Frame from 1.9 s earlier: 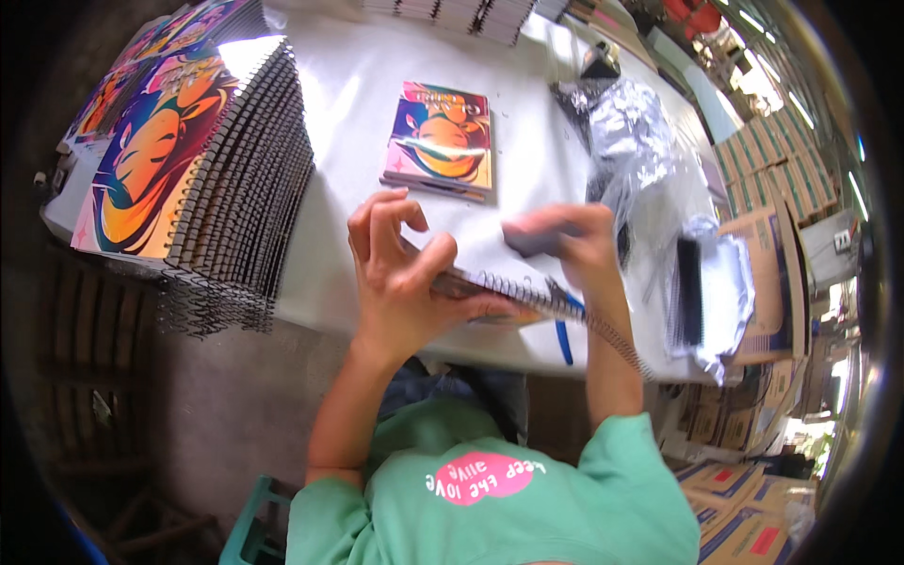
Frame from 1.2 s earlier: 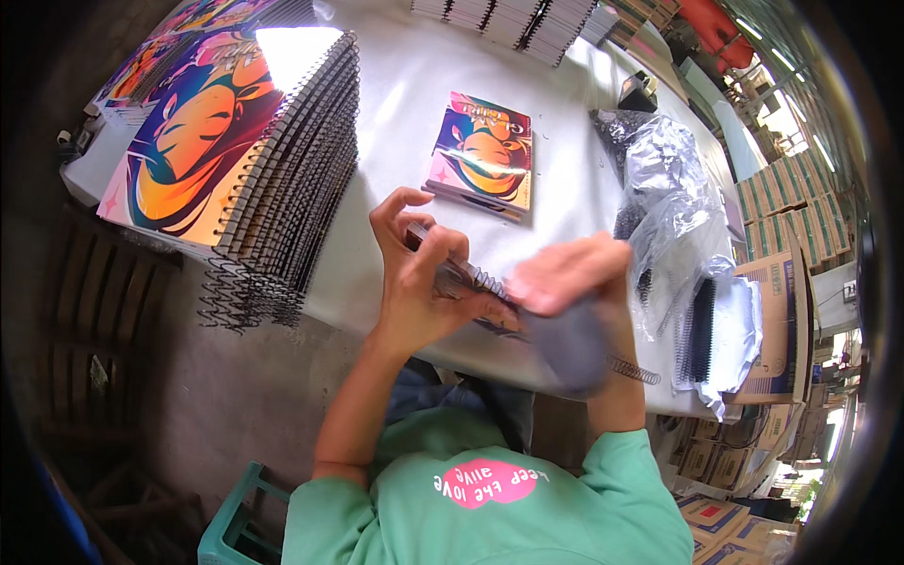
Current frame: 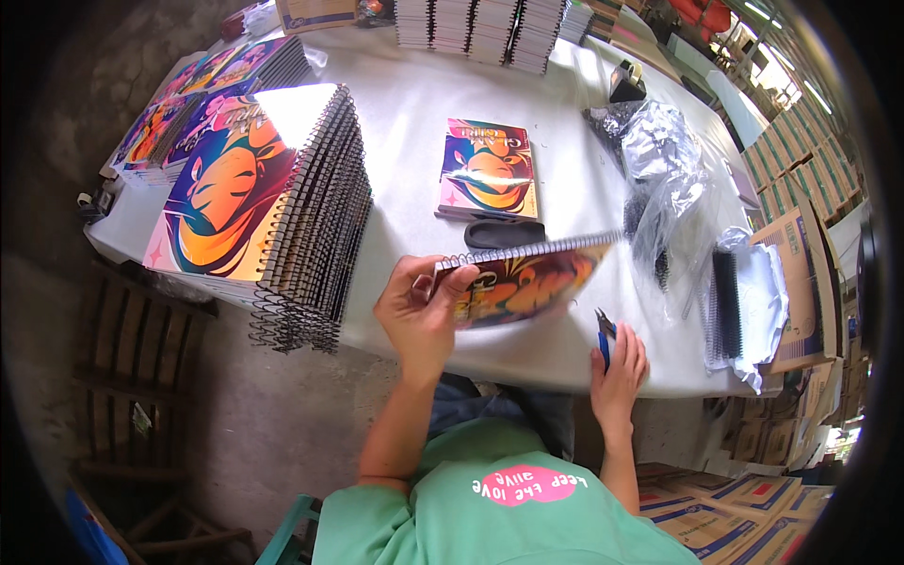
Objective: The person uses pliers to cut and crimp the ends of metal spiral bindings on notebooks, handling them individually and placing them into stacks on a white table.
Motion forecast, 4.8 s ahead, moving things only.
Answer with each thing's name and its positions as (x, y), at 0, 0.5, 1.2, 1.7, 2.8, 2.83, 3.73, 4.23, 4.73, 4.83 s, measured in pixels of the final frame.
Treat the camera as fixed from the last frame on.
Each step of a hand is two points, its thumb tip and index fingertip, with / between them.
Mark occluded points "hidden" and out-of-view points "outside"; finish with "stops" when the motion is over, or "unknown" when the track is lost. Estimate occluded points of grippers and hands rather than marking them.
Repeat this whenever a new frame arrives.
Glam Girl notebook: (520, 282) (538, 258) (526, 272) (223, 161) (237, 165) stops
Glam Girl notebook: (489, 168) (489, 168) (489, 168) (489, 168) (489, 166) (488, 165) (538, 154) (529, 159) (510, 248) (469, 286)
blue-handled pliers: (606, 336) (552, 329) (589, 332) (601, 338) stops
black spiral coil: (530, 250) (540, 242) (541, 233) (95, 140) (174, 177) (174, 177) (174, 177) (174, 177) hidden hidden
left hand: (473, 271)/(449, 264) (492, 293)/(478, 301) (430, 287)/(430, 281) (74, 295)/(82, 263) (482, 193)/(427, 170) (467, 175)/(418, 166) (473, 155)/(462, 143) (472, 160)/(448, 172) (498, 251)/(430, 169) (454, 305)/(423, 258)
right hand: (592, 352)/(619, 322) (538, 361)/(534, 320) (575, 347)/(590, 311) (449, 28)/outside (520, 160)/(533, 172) (515, 159)/(527, 174) (566, 165)/(571, 142) (552, 160)/(554, 152) (579, 252)/(563, 214) (550, 294)/(537, 272)

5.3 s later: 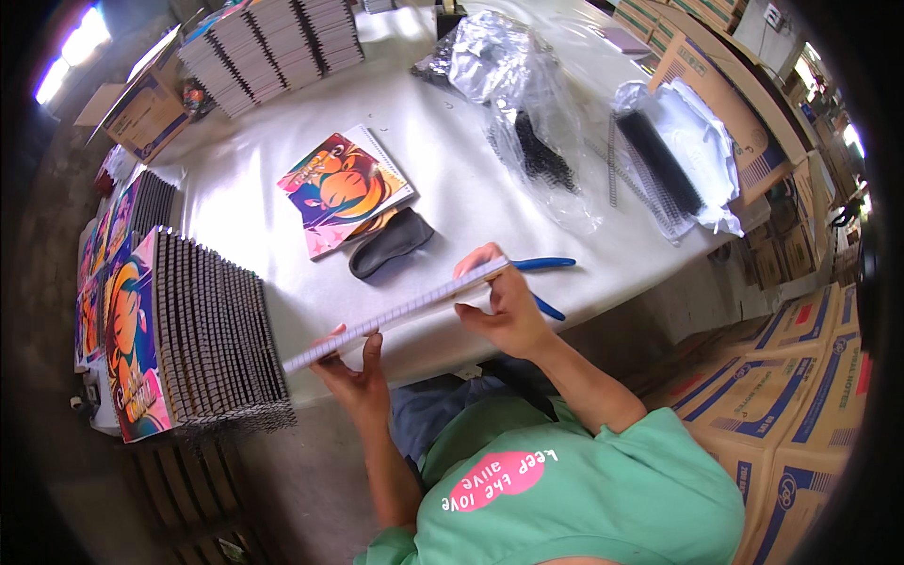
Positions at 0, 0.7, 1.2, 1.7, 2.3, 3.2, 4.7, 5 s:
Glam Girl notebook: (398, 314) (406, 290) (397, 285) (395, 296) (385, 304) (376, 334) (372, 332) (365, 333)
black rubber pad: (391, 244) (391, 244) (391, 244) (391, 244) (391, 244) (392, 243) (427, 230) (522, 238)
black spiral coil: (613, 162) (619, 169) (608, 184) (590, 209) (543, 270) (533, 338) (443, 292) (379, 321)
left hand: (377, 337)/(319, 323) (433, 297)/(428, 291) (444, 283)/(444, 255) (458, 291)/(452, 266) (470, 285)/(454, 275) (462, 330)/(420, 322) (429, 312)/(352, 310) (430, 312)/(347, 308)
right hand: (454, 306)/(456, 256) (602, 134)/(613, 126) (594, 117)/(587, 102) (592, 188)/(575, 157) (518, 282)/(493, 267) (406, 229)/(375, 221) (411, 243)/(394, 239) (421, 272)/(397, 275)

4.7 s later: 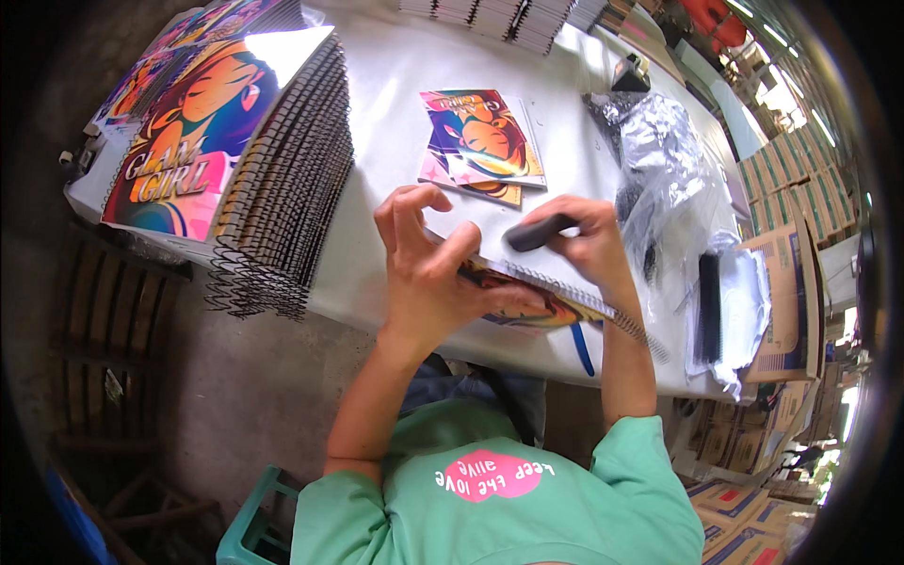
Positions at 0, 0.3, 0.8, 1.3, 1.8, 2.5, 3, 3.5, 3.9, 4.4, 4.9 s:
Glam Girl notebook: (511, 290) (508, 289) (515, 298) (506, 281) (513, 232) (501, 224) (393, 206) (246, 28) (212, 125) (215, 106) (215, 106)
Glam Girl notebook: (480, 138) (480, 138) (480, 138) (480, 138) (480, 138) (480, 138) (480, 138) (480, 138) (480, 138) (480, 138) (504, 134)
black rubber pad: (540, 232) (618, 293) (485, 223) (539, 221) stops
blue-handled pliers: (581, 340) (581, 340) (581, 340) (581, 340) (545, 322) (550, 320) (576, 322) stops
black spiral coil: (579, 297) (556, 291) (531, 289) (528, 262) (518, 208) (508, 190) (375, 78) (321, 110) (281, 139) (280, 108) (280, 108)
left hand: (533, 303)/(469, 254) (531, 303)/(465, 249) (506, 292)/(419, 220) (443, 231)/(427, 232) (469, 258)/(454, 233) (438, 247)/(364, 202) (100, 460)/(57, 369) (80, 229)/(116, 172) (116, 199)/(130, 175) (166, 470)/(85, 385) (487, 184)/(444, 147)
right hand: (540, 235)/(533, 222) (546, 266)/(538, 254) (490, 230)/(473, 212) (573, 271)/(598, 228) (521, 352)/(545, 297) (540, 341)/(554, 301) (608, 131)/(607, 63) (118, 69)/(101, 76) outside (535, 100)/(563, 99) (531, 123)/(532, 115)

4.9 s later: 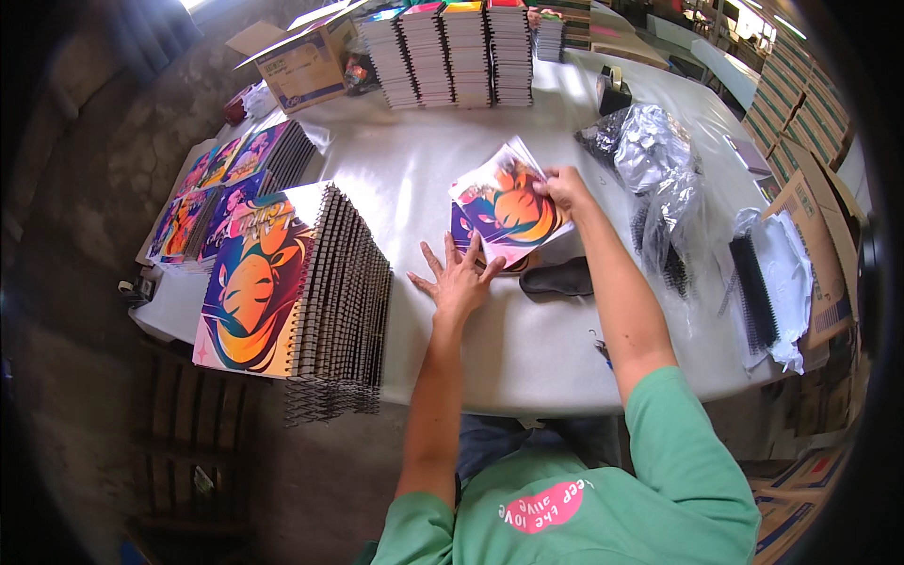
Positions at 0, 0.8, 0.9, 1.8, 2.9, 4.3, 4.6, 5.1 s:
Glam Girl notebook: (508, 206) (499, 370) (503, 368) (512, 350) (520, 339) (516, 350) (516, 357) (520, 347)
black rubber pad: (558, 280) (558, 280) (558, 280) (558, 280) (558, 280) (605, 356) (635, 321) (605, 357)
black spiral coil: hidden hidden hidden hidden (633, 344) (657, 381) (622, 366) (599, 348)
left hand: (505, 261)/(462, 237) (474, 377)/(414, 342) (475, 381)/(422, 345) (571, 352)/(570, 328) (582, 350)/(581, 308) (587, 373)/(551, 338) (596, 372)/(544, 310) (555, 354)/(501, 335)
right hand: (530, 185)/(529, 176) (549, 376)/(550, 340) (554, 372)/(557, 340) (748, 228)/(756, 218) (632, 359)/(617, 328) (604, 338)/(589, 338) (588, 323)/(580, 313) (563, 316)/(539, 314)

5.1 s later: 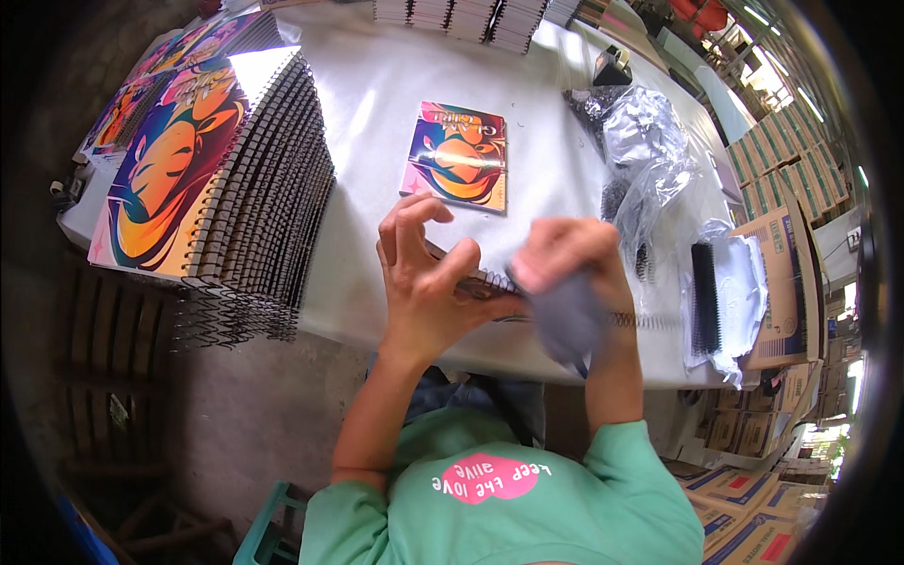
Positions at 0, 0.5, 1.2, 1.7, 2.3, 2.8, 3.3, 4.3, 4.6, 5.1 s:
Glam Girl notebook: (477, 287) (504, 292) (491, 281) (520, 250) (529, 244) (516, 310) (185, 165) (179, 143) stops
Glam Girl notebook: (458, 157) (458, 157) (458, 157) (458, 157) (458, 157) (458, 157) (458, 157) (465, 158) (471, 143) (457, 184)
black rubber pad: (569, 319) (503, 213) (491, 224) stops
blue-handled pliers: (575, 341) (575, 341) (575, 341) (546, 341) (493, 342) (569, 326) stops
black spiral coil: (565, 308) (537, 291) (512, 248) (528, 238) (537, 232) (585, 274) (128, 153) hidden hidden hidden
left hand: (514, 303)/(460, 267) (498, 293)/(410, 237) (430, 243)/(413, 228) (469, 278)/(447, 260) (469, 284)/(441, 259) (250, 431)/(231, 349) (91, 234)/(108, 215) (438, 157)/(391, 145) (447, 177)/(398, 148) (433, 176)/(352, 100)
right hand: (529, 263)/(506, 253) (507, 236)/(491, 214) (558, 300)/(577, 257) (525, 372)/(552, 308) (506, 367)/(500, 329) (652, 276)/(635, 209) (267, 65)/(278, 47) (497, 139)/(535, 137) (493, 122)/(494, 120) (529, 172)/(495, 140)

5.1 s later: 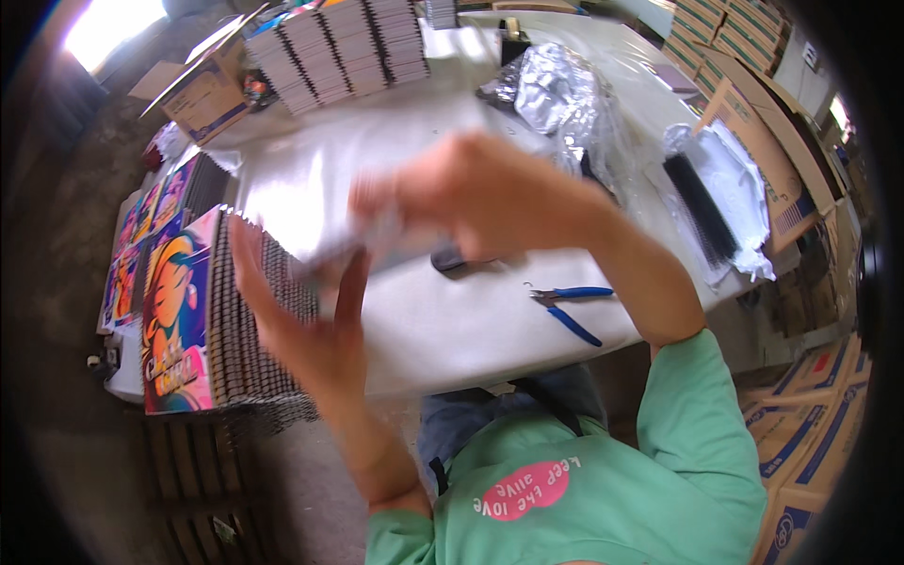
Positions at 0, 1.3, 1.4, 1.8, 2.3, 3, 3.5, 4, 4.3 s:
Glam Girl notebook: (381, 247) (440, 310) (444, 312) (443, 319) (445, 316) (455, 311) (453, 330) (447, 326) (450, 317)
black rubber pad: (459, 260) (459, 260) (459, 260) (459, 260) (459, 260) (459, 260) (494, 217) (642, 295) (505, 278)
black spiral coil: hidden hidden hidden (658, 211) (588, 289) (588, 299) (602, 333) (577, 319) (602, 303)
left hand: (356, 254)/(264, 237) (495, 311)/(499, 284) (513, 309)/(500, 284) (544, 302)/(512, 291) (545, 296)/(529, 274) (529, 310)/(481, 297) (527, 326)/(476, 327) (524, 323)/(470, 299) (526, 323)/(452, 275)
right hand: (423, 212)/(374, 208) (683, 186)/(695, 168) (683, 187)/(689, 171) (715, 142)/(706, 122) (568, 290)/(557, 272) (573, 299)/(548, 287) (513, 243)/(492, 232) (543, 286)/(527, 279) (515, 287)/(498, 281)

